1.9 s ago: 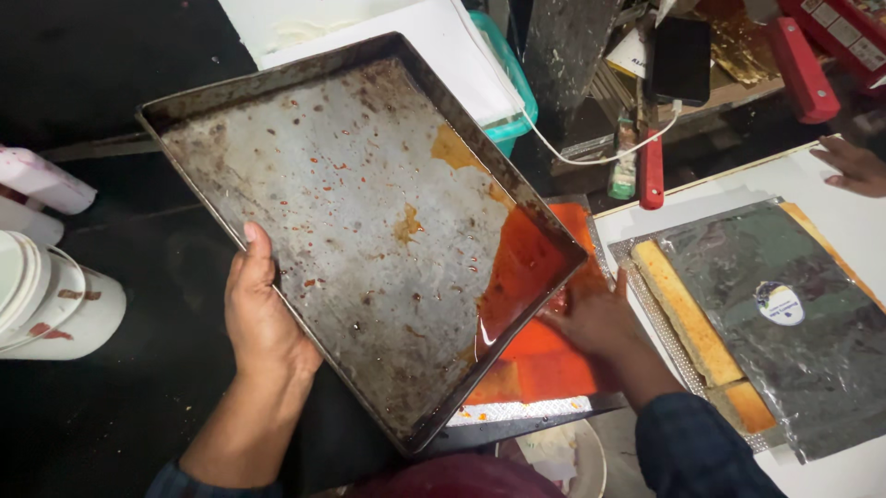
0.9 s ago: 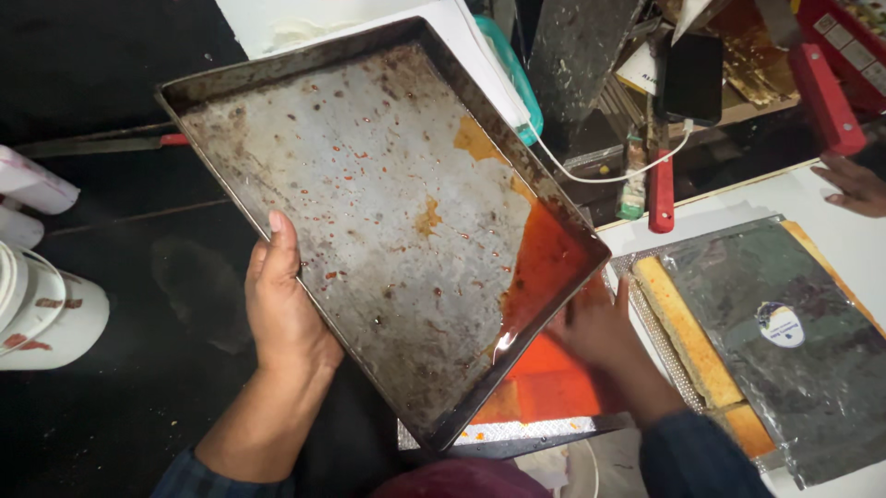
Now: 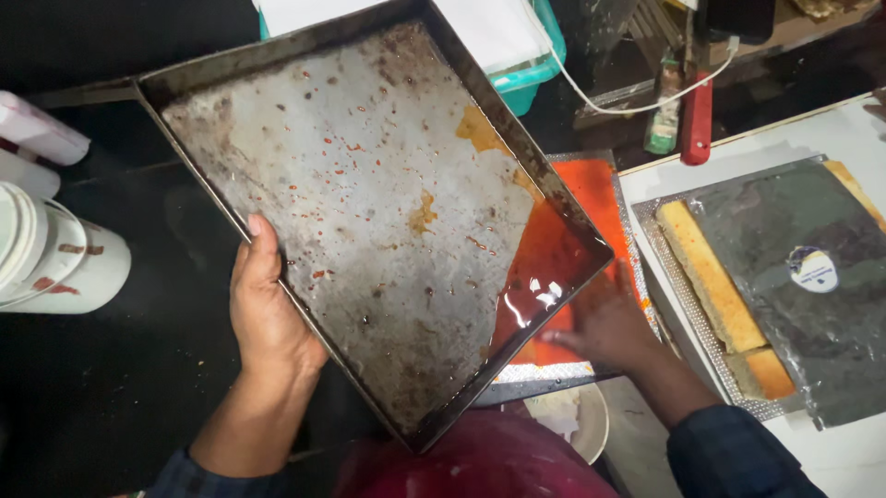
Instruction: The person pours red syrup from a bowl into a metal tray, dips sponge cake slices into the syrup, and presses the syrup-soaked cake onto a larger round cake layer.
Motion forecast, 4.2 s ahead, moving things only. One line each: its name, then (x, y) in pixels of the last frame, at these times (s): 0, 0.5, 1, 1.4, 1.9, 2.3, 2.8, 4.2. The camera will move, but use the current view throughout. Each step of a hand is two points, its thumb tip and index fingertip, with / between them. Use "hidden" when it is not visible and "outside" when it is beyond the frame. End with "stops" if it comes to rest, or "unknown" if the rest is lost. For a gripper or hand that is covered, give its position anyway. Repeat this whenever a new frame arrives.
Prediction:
rectangular metal baking tray: (385, 210) (358, 238) (335, 269) (314, 286) (280, 292) (269, 309) (253, 328) (129, 366)
left hand: (247, 219)/(290, 204) (221, 258)/(267, 234) (195, 286)/(240, 263) (172, 292)/(218, 275) (135, 293)/(195, 271) (124, 305)/(183, 278) (98, 319)/(161, 294) outside/(25, 348)
right hand: (544, 336)/(560, 260) (553, 359)/(572, 285) (519, 401)/(550, 319) (500, 408)/(533, 333) (458, 417)/(497, 349) (449, 426)/(490, 366) (445, 433)/(495, 361) (369, 465)/(413, 385)

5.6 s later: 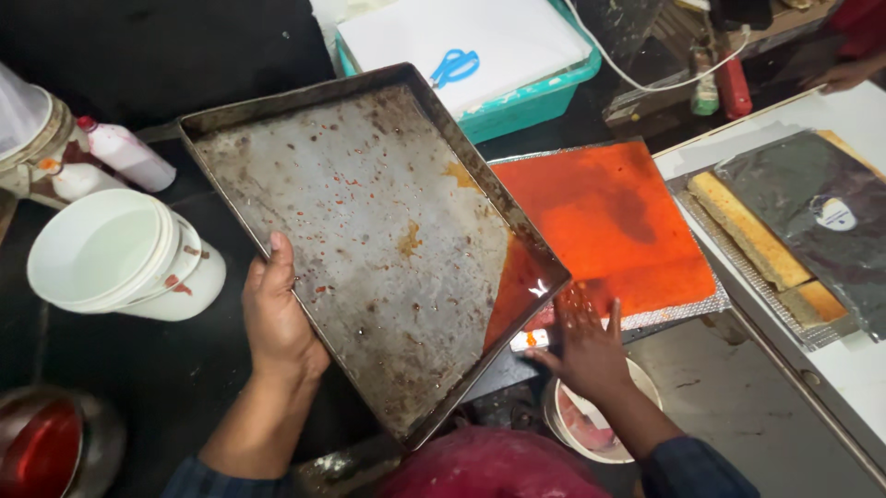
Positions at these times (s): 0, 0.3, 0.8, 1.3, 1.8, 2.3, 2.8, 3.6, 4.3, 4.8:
rectangular metal baking tray: (378, 242) (401, 219) (443, 175) (467, 132) (466, 85) (411, 79) (430, 125) (454, 173) (517, 77) (564, 6)
left hand: (271, 236)/(304, 221) (301, 211)/(330, 208) (367, 163)/(384, 168) (399, 109)/(414, 108) (404, 56)/(413, 54) (355, 60)/(356, 55) (365, 104)/(359, 88) (390, 169)/(399, 152) (491, 25)/(462, 38) (472, 51)/(459, 12)
right hand: (518, 357)/(554, 296) (537, 338)/(569, 276) (569, 316)/(597, 248) (606, 272)/(635, 211) (598, 224)/(625, 163) (554, 220)/(561, 163) (557, 284)/(551, 220) (563, 359)/(588, 294) (574, 293)/(600, 233) (571, 242)/(589, 182)

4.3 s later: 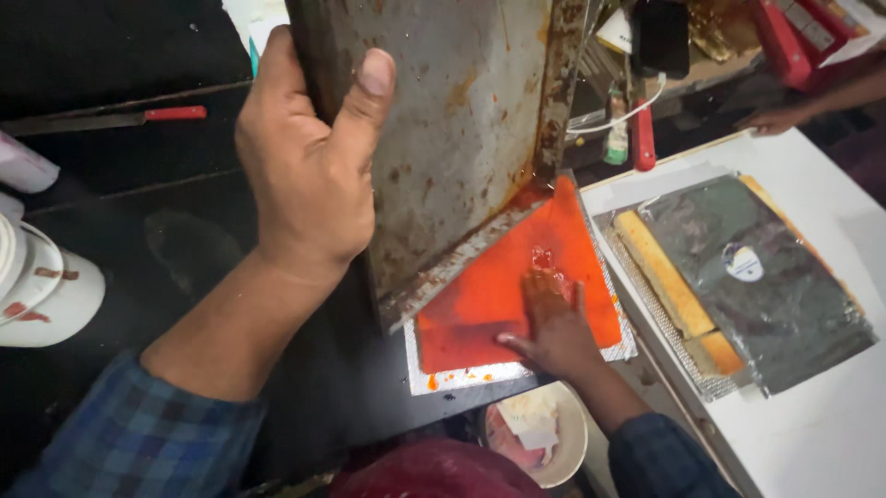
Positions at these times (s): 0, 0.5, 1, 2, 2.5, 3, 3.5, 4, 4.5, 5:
rectangular metal baking tray: (443, 111) (503, 36) (644, 176) (182, 321) (283, 340) (275, 313) (240, 317) stops
left hand: (389, 59)/(359, 63) (377, 79)/(355, 28) (480, 120)/(491, 84) (59, 373)/(67, 395) (154, 357)/(163, 362) (145, 325)/(136, 324) (184, 401)/(133, 392) (161, 448)/(152, 426) (332, 369)/(305, 325) (439, 343)/(429, 279)
right hand: (504, 332)/(536, 268) (505, 275)/(529, 212) (493, 271)/(517, 227) (586, 191)/(604, 200) unknown

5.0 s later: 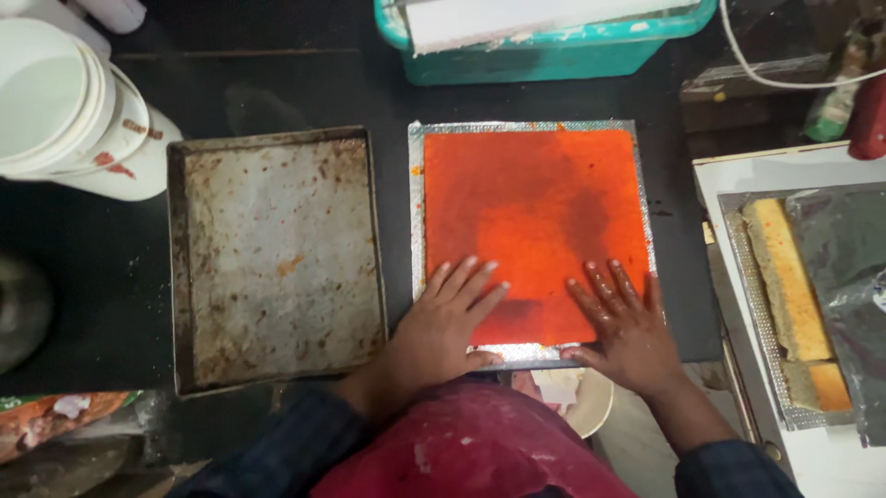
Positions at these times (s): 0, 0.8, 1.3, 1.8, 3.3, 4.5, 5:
steel bowl of red syrup: (19, 311) (19, 311) (19, 311) (19, 311) outside (32, 241) (42, 233)
left hand: (498, 364)/(505, 288) (531, 301)/(509, 218) (532, 291)/(520, 213) (242, 459)/(175, 420) outside outside outside
right hand: (559, 358)/(569, 283) (558, 283)/(569, 214) (549, 279)/(558, 210) unknown

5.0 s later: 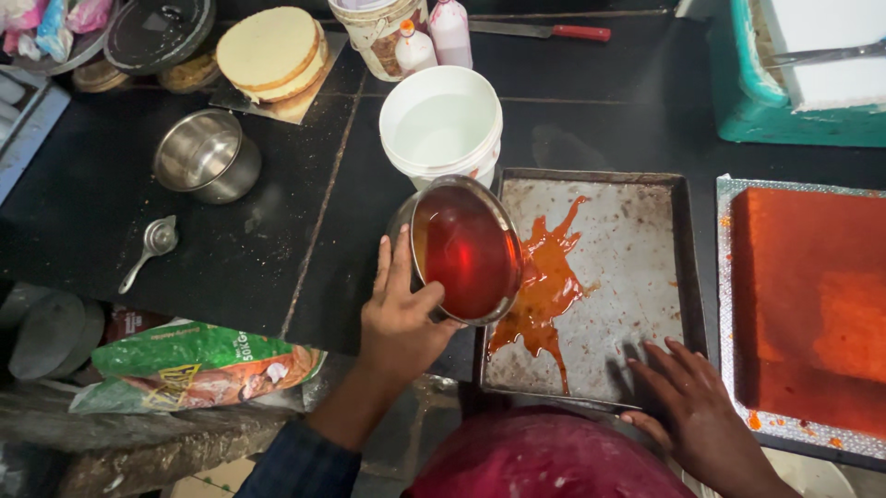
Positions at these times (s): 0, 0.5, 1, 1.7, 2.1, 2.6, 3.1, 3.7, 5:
steel bowl of red syrup: (460, 250) (462, 250) (464, 248) (466, 243) (469, 237) (470, 232) (466, 238) (333, 294) (214, 336)
empty steel pot: (206, 156) (206, 156) (206, 156) (206, 156) (206, 156) (206, 156) (206, 156) (206, 156) (179, 219)
left hand: (468, 318)/(441, 294) (472, 313)/(448, 290) (472, 310)/(454, 287) (474, 303)/(463, 286) (468, 300)/(470, 286) (468, 292)/(468, 283) (455, 308)/(433, 286) (329, 348)/(304, 342) (135, 271)/(119, 254)
right hand: (622, 419)/(633, 356) (616, 417)/(627, 358) (615, 416)/(620, 358) (611, 417)/(614, 358) (610, 417)/(613, 359) (597, 412)/(600, 359) (583, 411)/(595, 348) (593, 412)/(607, 358) (308, 250)/(328, 241)

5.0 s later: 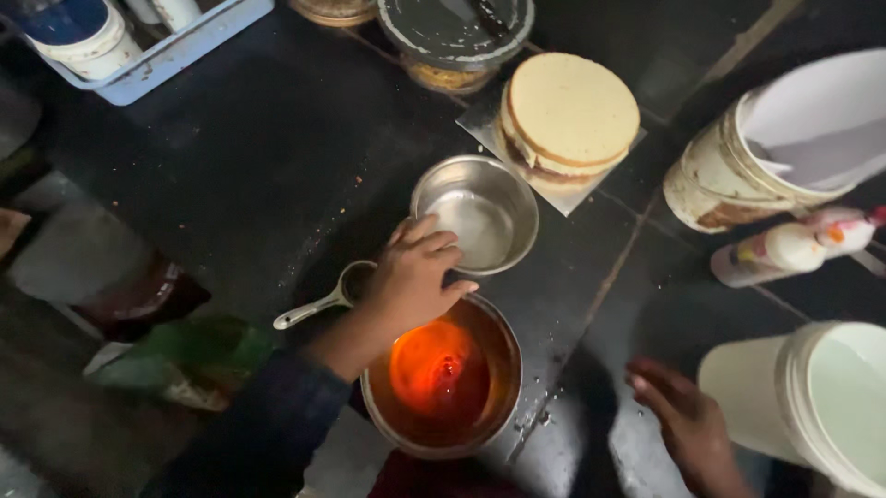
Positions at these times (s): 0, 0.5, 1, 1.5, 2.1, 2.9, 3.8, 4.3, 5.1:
steel bowl of red syrup: (442, 373) (442, 373) (442, 373) (442, 373) (427, 323) (534, 377) stops
empty steel pot: (475, 214) (408, 178) (431, 169) stops
whole round sponge layer: (573, 109) (573, 109) (558, 89) (588, 109) (611, 271) (618, 429) (678, 326) (667, 281) (667, 281)
pieced round sponge layer: (563, 136) (563, 136) (549, 110) (576, 133) (600, 289) hidden (650, 453) (646, 442) (638, 434)
small square foil cake board: (551, 145) (545, 131) (540, 116) (561, 141) (609, 287) (669, 469) stops
left hand: (473, 290)/(461, 254) (424, 242)/(409, 228) (366, 298)/(342, 274) (330, 358)/(306, 339) (360, 336)/(353, 333) (535, 437)/(523, 403) (617, 316)/(589, 289) (582, 418)/(567, 404) (576, 435)/(568, 412)
right hand: (641, 384)/(636, 369) (579, 188)/(558, 201) (569, 159)/(560, 171) (598, 203)/(604, 193) (662, 364)/(659, 345) outside/(718, 492) (779, 395)/(770, 364) outside/(709, 483) (698, 483)/(698, 466)

